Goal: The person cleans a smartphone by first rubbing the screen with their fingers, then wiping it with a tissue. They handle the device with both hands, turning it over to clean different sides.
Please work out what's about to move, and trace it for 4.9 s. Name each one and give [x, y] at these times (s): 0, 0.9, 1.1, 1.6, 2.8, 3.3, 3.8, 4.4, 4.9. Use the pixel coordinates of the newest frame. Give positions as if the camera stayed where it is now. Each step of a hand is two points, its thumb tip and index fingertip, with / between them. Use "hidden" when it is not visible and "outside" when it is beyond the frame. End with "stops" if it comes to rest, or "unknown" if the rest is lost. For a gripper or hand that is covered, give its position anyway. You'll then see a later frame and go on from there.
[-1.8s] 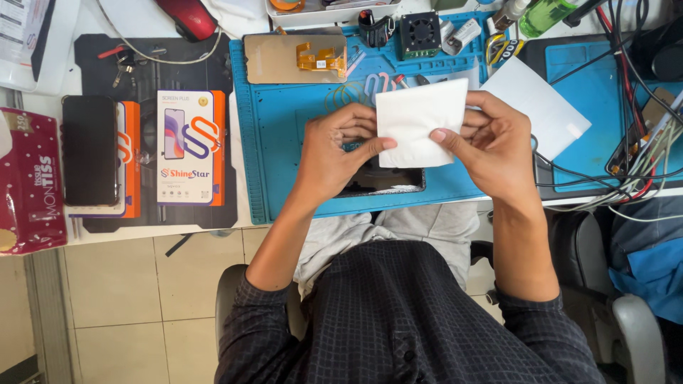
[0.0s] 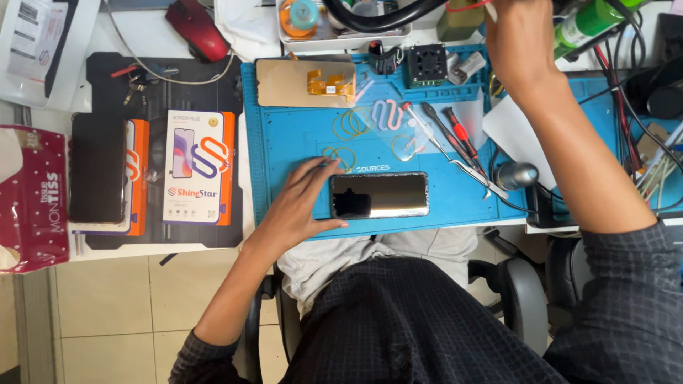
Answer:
black smartphone: [380, 196] [393, 193] [415, 196] [435, 183] [428, 168] stops
folded white tissue: hidden [492, 6] [492, 4] [494, 0] [490, 7] [491, 6] [493, 8] [495, 9] outside
left hand: [345, 230]/[337, 159] [369, 230]/[356, 161] [417, 244]/[410, 169] [445, 227]/[399, 142] [394, 133]/[457, 125] [394, 135]/[452, 125] stops

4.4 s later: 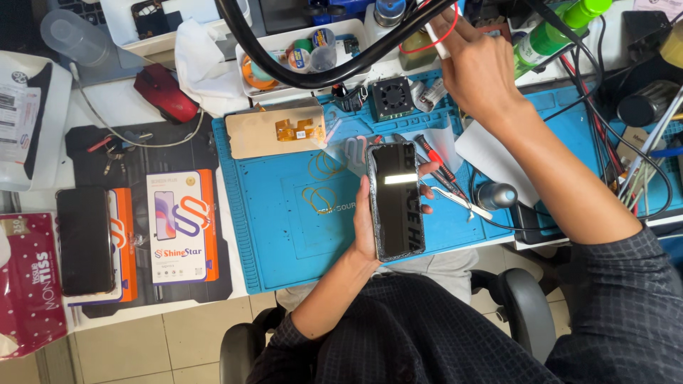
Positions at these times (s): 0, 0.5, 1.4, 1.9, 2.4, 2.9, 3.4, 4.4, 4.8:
black smartphone: [397, 202] [397, 202] [435, 222] [443, 217] [438, 222] [415, 207] [412, 201] [390, 209] [394, 208]
folded white tissue: [440, 41] [473, 30] [565, 153] [402, 294] [410, 280] [400, 267] [397, 273] [385, 267] [390, 248]
left hand: [362, 173]/[418, 155] [362, 173]/[418, 159] [409, 187]/[462, 169] [382, 183]/[449, 158] [382, 194]/[457, 188] [367, 195]/[421, 178] [390, 195]/[400, 141] [375, 200]/[382, 148] [373, 211]/[384, 158]
right hand: [454, 58]/[433, 17] [461, 35]/[446, 19] [541, 155]/[541, 138] [421, 311]/[393, 281] [403, 327]/[394, 261] [397, 339]/[396, 246] [387, 350]/[397, 246] [381, 352]/[385, 235] [389, 339]/[395, 222]

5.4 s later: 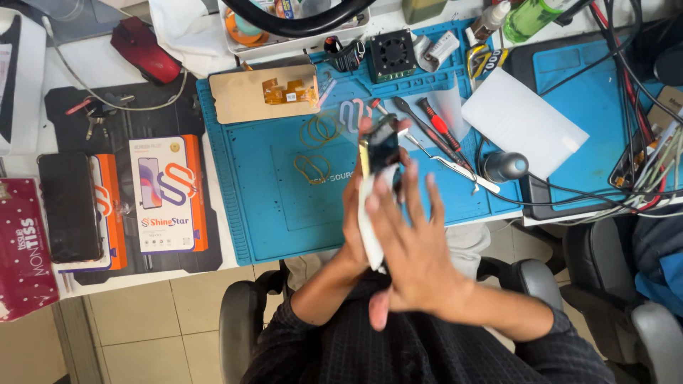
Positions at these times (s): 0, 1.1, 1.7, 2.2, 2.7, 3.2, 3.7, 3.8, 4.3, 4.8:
black smartphone: [381, 176] [374, 172] [375, 196] [376, 189] [363, 176] [362, 167] [379, 167] [384, 172] [395, 176] [388, 171]
folded white tissue: [370, 219] [366, 216] [374, 174] [367, 204] [358, 240] [353, 246] [364, 234] [364, 251] [379, 214] [374, 196]
left hand: [358, 182]/[370, 123] [354, 167]/[365, 110] [378, 208]/[376, 144] [373, 191]/[376, 135] [343, 150]/[347, 101] [338, 145]/[355, 93] [356, 150]/[384, 114] [359, 144]/[391, 112] [378, 147]/[418, 143] [372, 136]/[408, 127]
right hand: [369, 314]/[374, 190] [360, 299]/[369, 187] [377, 267]/[386, 145] [369, 293]/[373, 178] [358, 315]/[353, 211] [373, 326]/[352, 223] [379, 301]/[363, 211] [365, 300]/[353, 231] [395, 218]/[365, 212] [391, 207]/[360, 200]

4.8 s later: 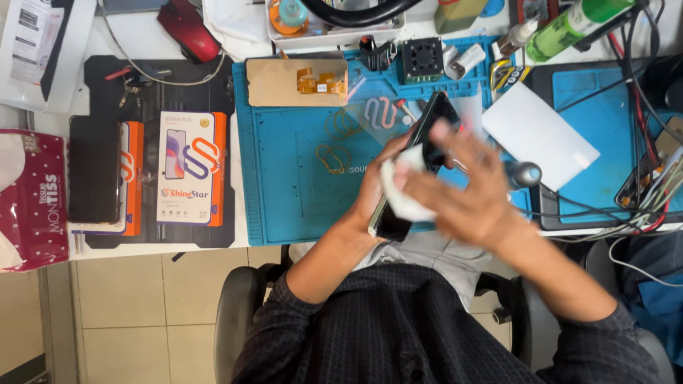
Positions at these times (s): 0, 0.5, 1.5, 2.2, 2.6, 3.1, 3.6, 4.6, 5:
black smartphone: [416, 165] [418, 165] [428, 161] [426, 163] [433, 168] [435, 161] [427, 168] [437, 180] [438, 182]
folded white tissue: [403, 186] [388, 240] [403, 232] [409, 225] [402, 234] [411, 221] [439, 176] [455, 189] [452, 192]
left hand: [406, 130]/[443, 125] [415, 135]/[444, 104] [430, 131]/[457, 101] [427, 135]/[452, 100] [436, 139]/[464, 114] [434, 132]/[456, 100] [431, 135]/[455, 97] [436, 155]/[459, 115] [440, 152]/[461, 118]
right hand: [417, 199]/[391, 186] [409, 222]/[392, 219] [418, 216]/[407, 207] [427, 206]/[415, 198] [427, 212]/[409, 209] [428, 220]/[417, 212] [438, 197]/[427, 187] [457, 185]/[459, 173] [447, 198]/[448, 181]

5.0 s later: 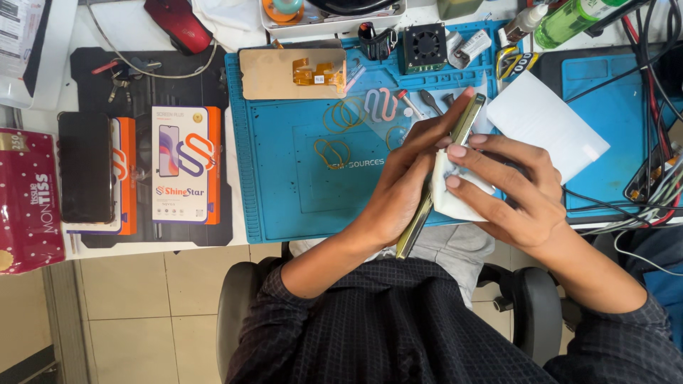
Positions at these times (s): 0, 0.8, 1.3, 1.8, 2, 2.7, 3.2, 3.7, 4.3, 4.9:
black smartphone: [440, 176] [433, 178] [433, 164] [429, 164] [426, 165] [430, 165] [434, 166] [427, 158] [428, 169] [430, 183]
folded white tissue: [455, 187] [449, 185] [423, 223] [440, 178] [411, 238] [416, 234] [440, 191] [417, 204] [407, 222] [465, 125]
left hand: [442, 145]/[464, 108] [437, 142]/[461, 114] [435, 132]/[456, 103] [433, 129]/[452, 98] [436, 130]/[452, 98] [434, 137]/[454, 103] [438, 139]/[461, 99] [430, 129]/[449, 93] [433, 143]/[455, 106] [431, 154]/[458, 120]
right hand: [449, 192]/[451, 176] [454, 193]/[443, 182] [429, 220]/[423, 212] [438, 198]/[431, 188] [419, 223]/[412, 214] [427, 227]/[419, 204] [433, 197]/[432, 186] [437, 211]/[418, 198] [429, 219]/[419, 205] [464, 172]/[457, 150]

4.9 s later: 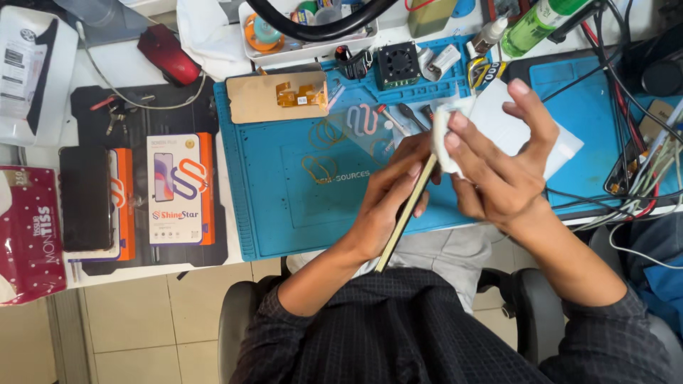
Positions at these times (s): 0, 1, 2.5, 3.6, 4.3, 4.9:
black smartphone: [416, 192] [405, 177] [412, 186] [422, 171] [407, 161] [404, 172]
folded white tissue: [448, 137] [398, 211] [424, 146] [386, 232] [481, 218] [596, 134]
left hand: [414, 164]/[439, 132] [401, 149]/[423, 116] [407, 153]/[437, 139] [402, 159]/[435, 133] [384, 126]/[428, 112] [376, 154]/[420, 122]
right hand: [451, 181]/[442, 160] [420, 211]/[407, 194] [430, 185]/[420, 159] [401, 284]/[386, 210] [474, 235]/[468, 180] [567, 149]/[578, 132]

